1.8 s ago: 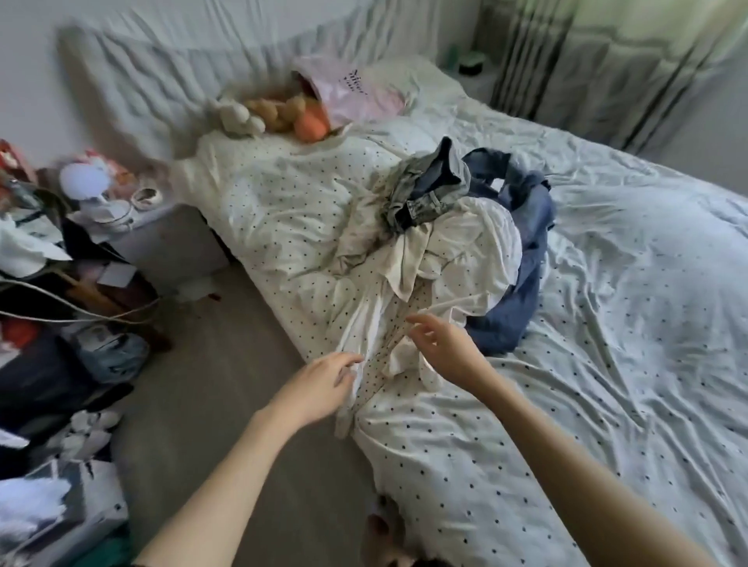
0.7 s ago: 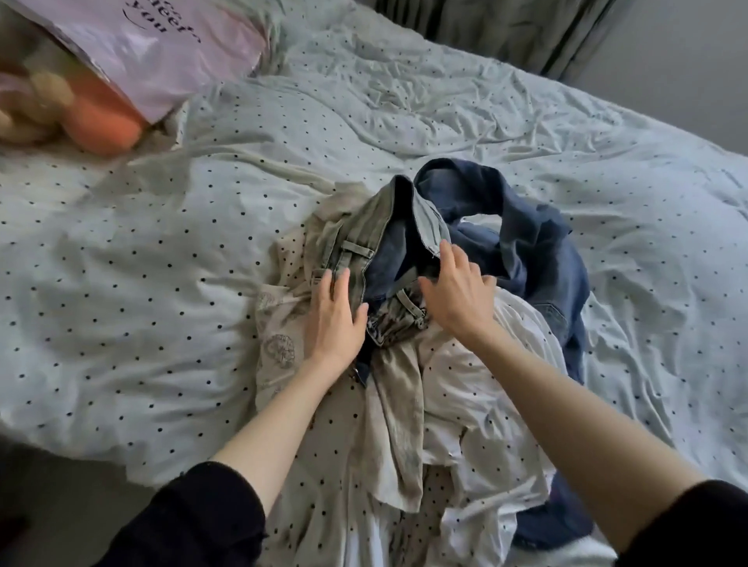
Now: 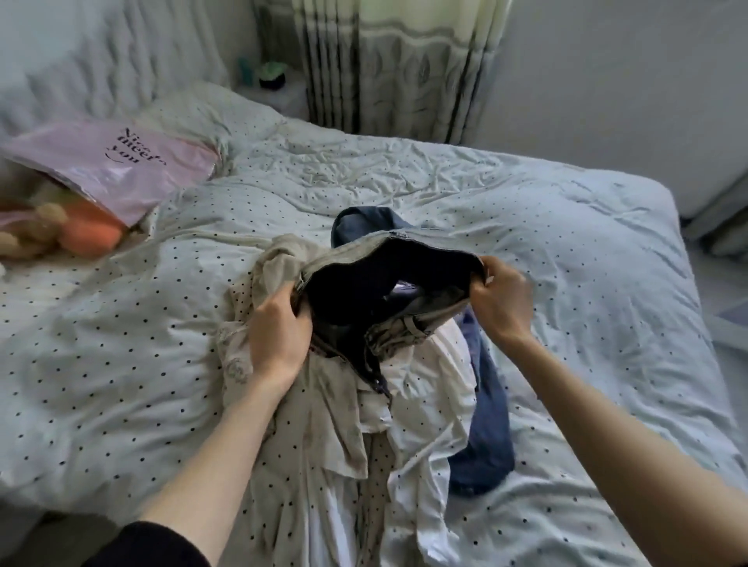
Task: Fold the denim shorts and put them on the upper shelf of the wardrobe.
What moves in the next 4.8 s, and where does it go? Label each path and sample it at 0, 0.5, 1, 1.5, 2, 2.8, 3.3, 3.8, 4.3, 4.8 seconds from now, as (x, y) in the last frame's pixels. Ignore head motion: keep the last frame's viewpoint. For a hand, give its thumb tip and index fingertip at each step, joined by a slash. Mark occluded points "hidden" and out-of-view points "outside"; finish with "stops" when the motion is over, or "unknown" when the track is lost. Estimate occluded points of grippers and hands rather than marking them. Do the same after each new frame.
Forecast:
grey denim shorts: (380, 298) outside outside (603, 557) (605, 536) (588, 528) (603, 531) (596, 529) (589, 526) (578, 522)
left hand: (301, 297)/(298, 280) (600, 522)/(581, 523) (589, 532)/(573, 487) (613, 499)/(607, 471) (612, 452)/(605, 432) (500, 505)/(502, 509) outside/(642, 560) outside outside outside/(611, 536)
right hand: (477, 274)/(469, 263) outside outside/(747, 538) (641, 511)/(619, 471) (696, 498)/(687, 485) (566, 543)/(574, 498) outside outside outside outside

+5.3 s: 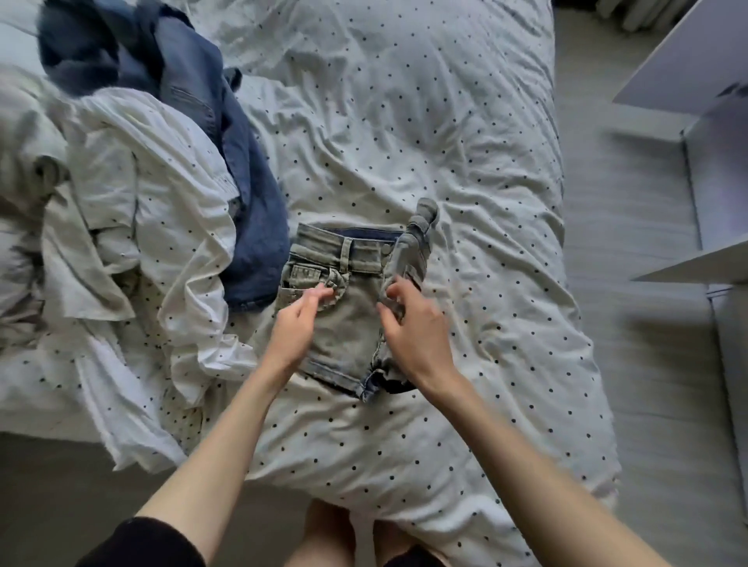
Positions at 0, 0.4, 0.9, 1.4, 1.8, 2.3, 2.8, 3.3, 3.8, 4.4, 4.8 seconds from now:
grey denim shorts: (356, 304) (322, 300) (326, 298) (326, 298) (326, 298) (326, 298) (326, 324) (331, 300) (350, 277) (347, 279) (351, 290)
left hand: (315, 289)/(336, 287) (247, 301)/(262, 291) (278, 288)/(266, 258) (306, 344)/(300, 304) (281, 380)/(290, 334) (279, 340)/(299, 328) (308, 411)/(314, 357) (283, 318)/(289, 305) (309, 253)/(299, 244) (321, 299)/(326, 260) (312, 319)/(336, 281)
right hand: (380, 304)/(380, 300) (256, 359)/(265, 342) (311, 368)/(326, 323) (329, 352)/(341, 317) (344, 397)/(349, 345) (370, 379)/(360, 357) (374, 366)/(363, 350) (380, 285)/(375, 264) (331, 293)/(340, 267) (345, 304)/(350, 266) (355, 327)/(366, 285)

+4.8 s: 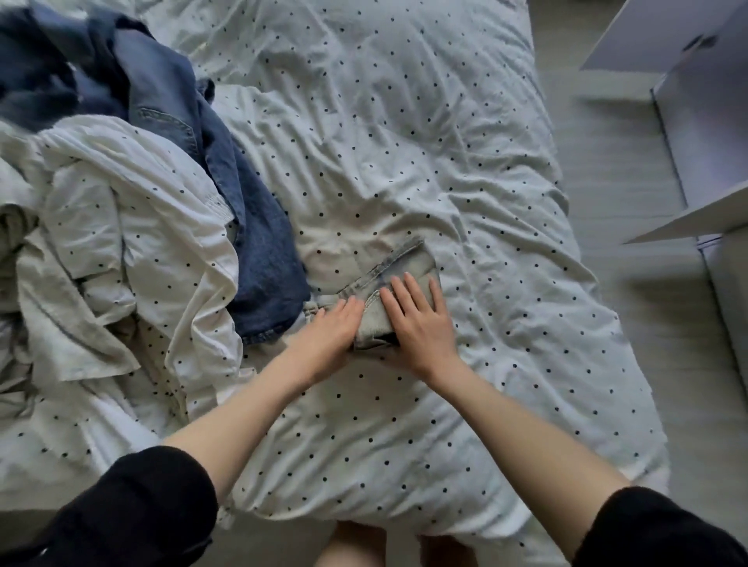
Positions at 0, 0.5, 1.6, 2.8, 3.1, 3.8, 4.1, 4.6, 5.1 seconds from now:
grey denim shorts: (376, 302) outside outside hidden hidden hidden hidden hidden hidden
left hand: (340, 339)/(359, 294) (735, 493)/(742, 448) outside outside unknown
right hand: (387, 341)/(391, 293) outside outside unknown

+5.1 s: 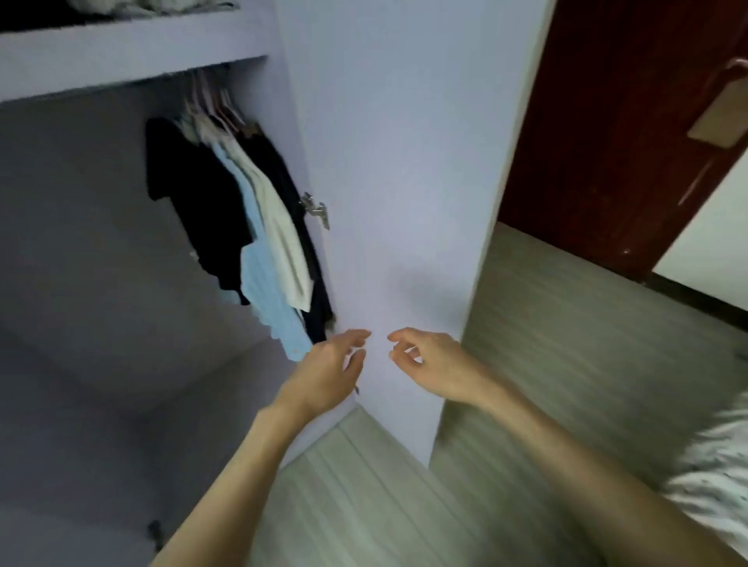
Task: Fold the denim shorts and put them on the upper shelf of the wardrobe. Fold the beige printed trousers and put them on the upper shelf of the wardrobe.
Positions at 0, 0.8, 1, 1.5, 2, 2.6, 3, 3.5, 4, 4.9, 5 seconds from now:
left hand: (361, 347)/(369, 327) outside outside outside outside outside unknown
right hand: (390, 351)/(384, 337) outside outside outside outside outside unknown

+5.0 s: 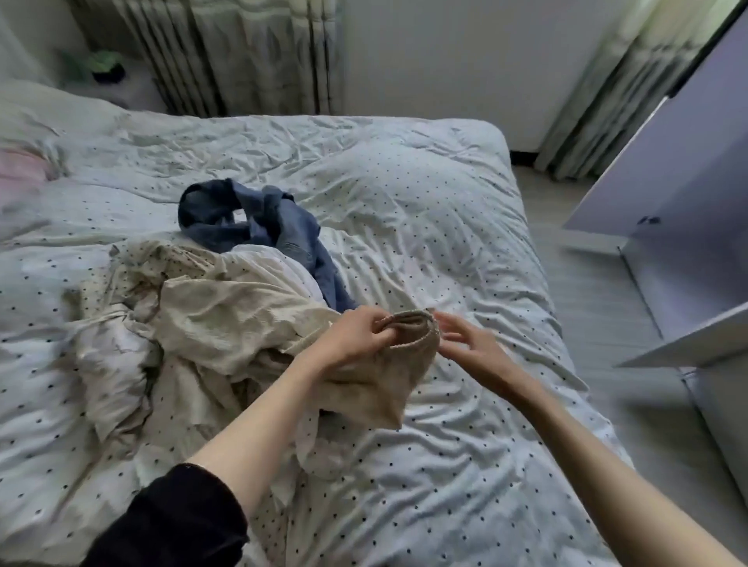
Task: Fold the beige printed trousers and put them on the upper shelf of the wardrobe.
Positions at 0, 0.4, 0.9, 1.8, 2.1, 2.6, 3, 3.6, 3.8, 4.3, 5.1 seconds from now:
beige printed trousers: (304, 339) (339, 365) (377, 332) (422, 357) (646, 409) outside outside outside (640, 338) (474, 377) (447, 363)
left hand: (395, 331)/(389, 341) (377, 345)/(372, 343) (397, 235)/(406, 228) (465, 304)/(460, 309) outside unknown
right hand: (429, 344)/(425, 317) (458, 349)/(447, 343) (504, 300)/(498, 302) (619, 365)/(611, 358) outside unknown

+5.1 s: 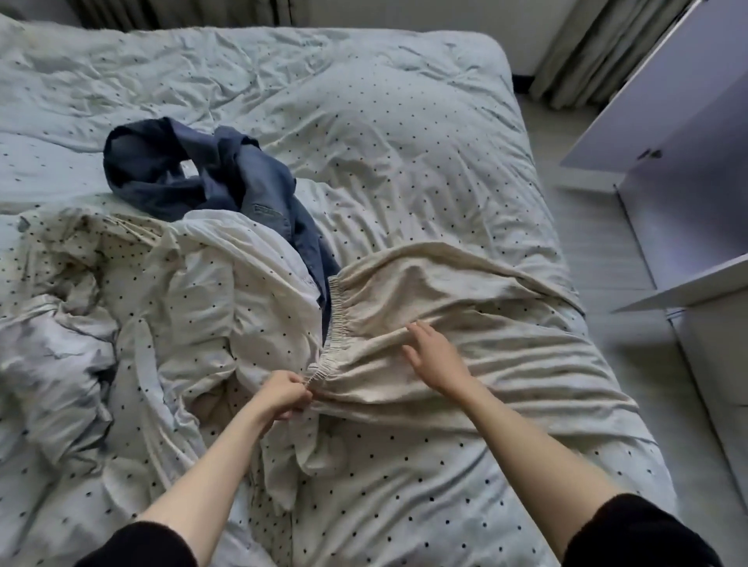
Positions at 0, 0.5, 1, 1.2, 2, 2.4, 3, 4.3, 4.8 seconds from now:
beige printed trousers: (462, 345) (462, 347) (457, 329) (460, 319) (458, 310) (474, 280) (451, 302) (460, 324) (504, 406)
left hand: (304, 402)/(308, 397) (387, 304)/(391, 283) (451, 242)/(454, 241) (448, 225)/(449, 227) (448, 225)/(448, 217) (439, 191)/(435, 191) (458, 242)/(450, 224) (403, 430)/(413, 395) (436, 550)/(457, 499)
right hand: (404, 345)/(406, 322) (508, 312)/(507, 294) (554, 286)/(543, 287) (557, 279)/(552, 279) (572, 250)/(570, 246) (590, 186)/(603, 180) (537, 194)/(536, 186) (557, 436)/(541, 395) (627, 533)/(590, 496)

